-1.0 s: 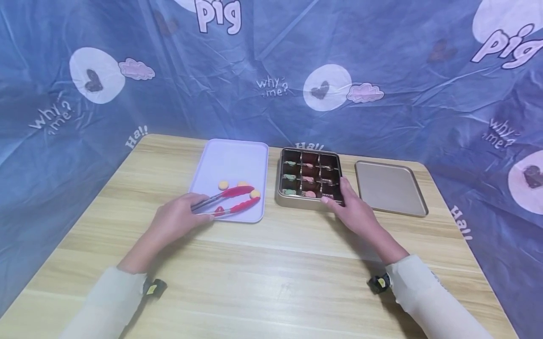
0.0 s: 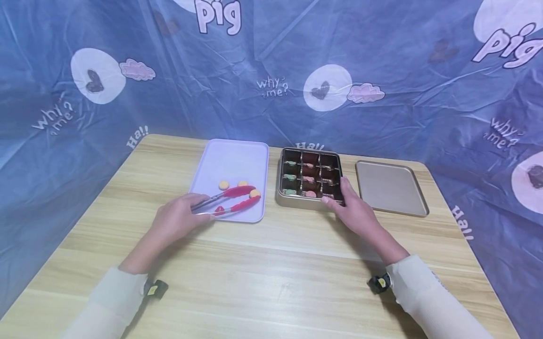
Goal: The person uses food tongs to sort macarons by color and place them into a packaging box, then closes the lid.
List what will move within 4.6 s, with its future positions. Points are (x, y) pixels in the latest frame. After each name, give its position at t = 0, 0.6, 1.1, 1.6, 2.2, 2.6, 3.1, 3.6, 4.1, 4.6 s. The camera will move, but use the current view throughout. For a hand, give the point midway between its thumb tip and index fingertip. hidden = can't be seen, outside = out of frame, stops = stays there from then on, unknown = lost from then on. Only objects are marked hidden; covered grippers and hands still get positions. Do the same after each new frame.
red-tipped metal tongs: (220, 203) (225, 193) (250, 186) (273, 182) (294, 185) (298, 185) (296, 184) (277, 184) (246, 185) (221, 192)
yellow macaron: (255, 193) (264, 183) (290, 178) (311, 177) (330, 183) (334, 186) (329, 197) stops
left hand: (213, 207) (220, 196) (246, 190) (270, 184) (291, 183) (296, 185) (294, 183) (274, 184) (241, 188) (215, 195)

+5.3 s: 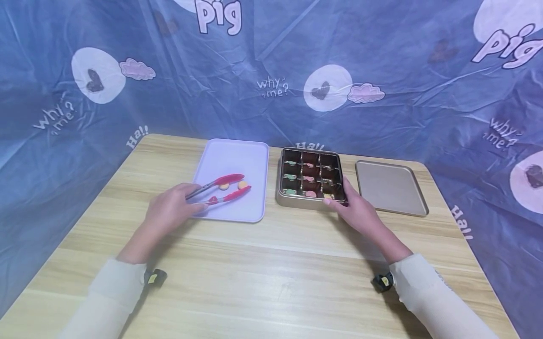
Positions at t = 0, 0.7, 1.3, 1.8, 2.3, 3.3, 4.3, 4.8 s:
red-tipped metal tongs: (212, 193) (210, 194) (210, 196) (209, 197) (212, 188) (245, 175) (292, 175) (300, 175)
yellow macaron: (243, 185) (243, 185) (243, 187) (243, 187) (248, 177) (282, 166) (327, 171) (332, 172)
left hand: (205, 196) (203, 195) (205, 198) (202, 199) (206, 191) (240, 176) (290, 174) (299, 173)

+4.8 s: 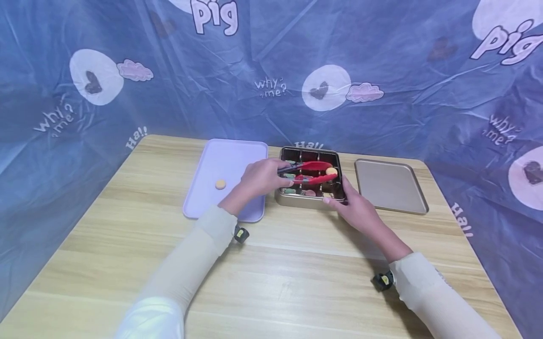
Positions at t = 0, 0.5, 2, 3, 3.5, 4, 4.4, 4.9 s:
red-tipped metal tongs: (299, 174) (297, 174) (228, 180) (191, 195) (188, 199) (187, 200) (187, 200) (188, 195)
left hand: (297, 173) (295, 172) (222, 182) (185, 198) (182, 202) (181, 203) (180, 203) (182, 198)

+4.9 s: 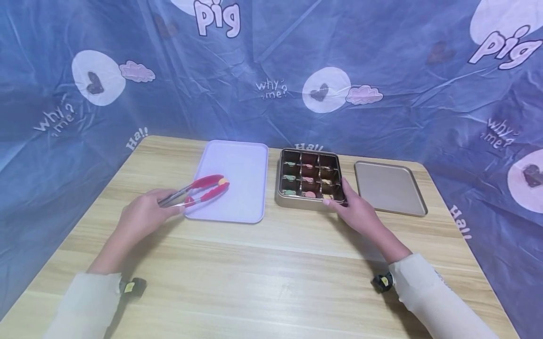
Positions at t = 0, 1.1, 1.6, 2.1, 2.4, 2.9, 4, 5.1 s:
red-tipped metal tongs: (189, 196) (224, 177) (256, 171) (280, 166) (294, 166) (302, 163) (283, 160) (179, 164)
yellow macaron: (222, 181) (258, 167) (290, 164) (313, 161) (325, 160) (330, 160) (326, 169) (326, 169)
left hand: (183, 198) (218, 179) (251, 172) (278, 166) (292, 163) (302, 161) (281, 161) (178, 166)

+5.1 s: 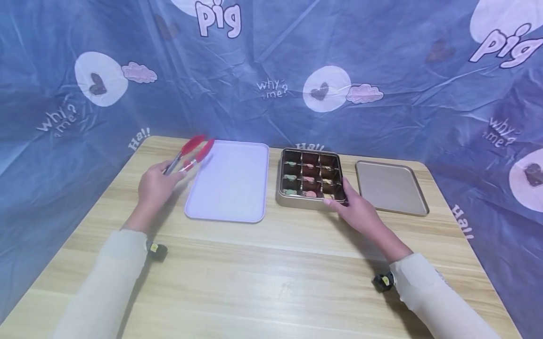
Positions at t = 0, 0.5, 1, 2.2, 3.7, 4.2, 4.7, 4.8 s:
red-tipped metal tongs: (181, 164) (168, 172) stops
left hand: (180, 166) (171, 172) (170, 173) (278, 173) (379, 200) (378, 197) (381, 201) (380, 201)

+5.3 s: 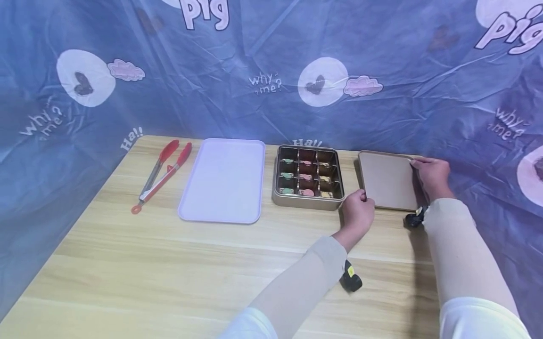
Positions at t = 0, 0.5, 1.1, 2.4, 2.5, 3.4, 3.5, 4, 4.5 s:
square gold tin lid: (394, 181) (398, 180) (382, 171) (311, 175) (310, 172) (316, 144) (317, 143) (320, 143) (321, 154)
left hand: (378, 195) (382, 195) (358, 183) (277, 195) (276, 192) (276, 162) (276, 160) (278, 153) (278, 145)
right hand: (419, 159) (428, 154) (419, 147) (354, 143) (354, 139) (374, 115) (377, 114) (380, 122) (373, 146)

